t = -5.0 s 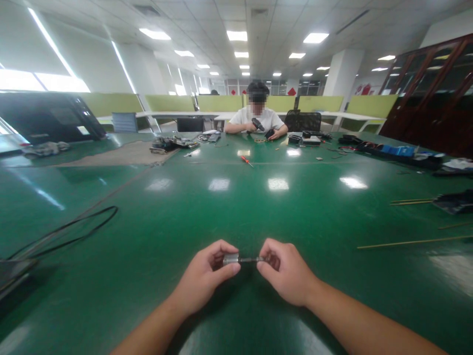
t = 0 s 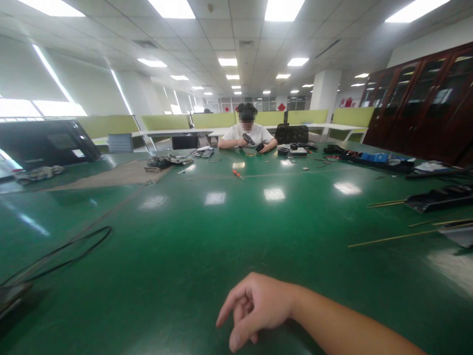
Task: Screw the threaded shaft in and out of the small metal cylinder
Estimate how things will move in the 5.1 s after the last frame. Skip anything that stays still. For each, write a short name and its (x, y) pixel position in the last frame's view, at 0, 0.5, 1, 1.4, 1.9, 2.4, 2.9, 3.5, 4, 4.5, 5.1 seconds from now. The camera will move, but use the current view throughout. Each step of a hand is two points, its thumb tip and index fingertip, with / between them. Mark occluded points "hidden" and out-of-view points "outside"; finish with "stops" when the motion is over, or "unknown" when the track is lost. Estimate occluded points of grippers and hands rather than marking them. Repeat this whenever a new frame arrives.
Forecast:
small metal cylinder with dark threaded shaft: hidden hidden (173, 287) (224, 278) (231, 288) (233, 286) (233, 285) (233, 285) stops
right hand: outside/(219, 333) outside/(220, 333) (233, 316)/(230, 291) (246, 289)/(239, 262) (245, 297)/(238, 281) (241, 296)/(236, 290) (241, 293)/(239, 292) (241, 293)/(240, 292) (242, 293)/(241, 292) stops

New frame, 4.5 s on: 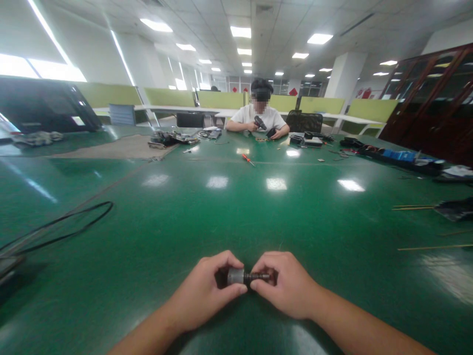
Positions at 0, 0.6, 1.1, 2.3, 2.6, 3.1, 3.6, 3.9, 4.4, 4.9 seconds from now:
small metal cylinder with dark threaded shaft: (244, 277) (243, 274) (243, 275) (242, 271) (241, 272) (241, 272) (240, 270) (239, 270) (238, 267) (237, 265)
left hand: (244, 286)/(243, 277) (243, 284)/(241, 274) (244, 284)/(242, 275) (242, 281)/(240, 272) (242, 282)/(239, 273) (242, 281)/(239, 272) (241, 281)/(239, 272) (241, 280)/(238, 271) (240, 277)/(237, 268) (239, 274)/(234, 265)
right hand: (256, 286)/(255, 283) (256, 284)/(254, 282) (256, 285)/(255, 282) (258, 283)/(256, 281) (255, 284)/(256, 282) (257, 281)/(258, 280) (257, 280)/(258, 279) (257, 278)/(258, 279) (258, 275)/(259, 275) (260, 272)/(260, 271)

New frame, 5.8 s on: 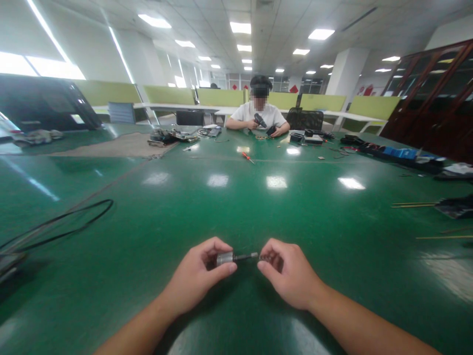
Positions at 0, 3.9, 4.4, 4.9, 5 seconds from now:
small metal cylinder with dark threaded shaft: (233, 258) hidden hidden hidden (245, 255)
right hand: (260, 266)/(262, 267) outside/(226, 331) outside/(227, 323) (264, 259)/(257, 242) (268, 262)/(261, 238)

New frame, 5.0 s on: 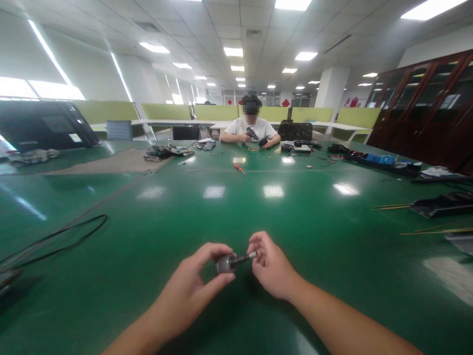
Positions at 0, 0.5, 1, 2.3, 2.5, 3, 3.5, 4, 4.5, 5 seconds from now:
small metal cylinder with dark threaded shaft: (232, 262) (232, 269) (235, 271) stops
left hand: (229, 277)/(229, 257) (229, 275)/(235, 264) (231, 279)/(237, 262) (231, 279)/(236, 268) stops
right hand: (255, 269)/(249, 246) (249, 283)/(244, 266) (243, 283)/(239, 277) (243, 281)/(243, 280) (243, 279)/(242, 279) (243, 279)/(242, 279) (244, 280)/(243, 281) stops

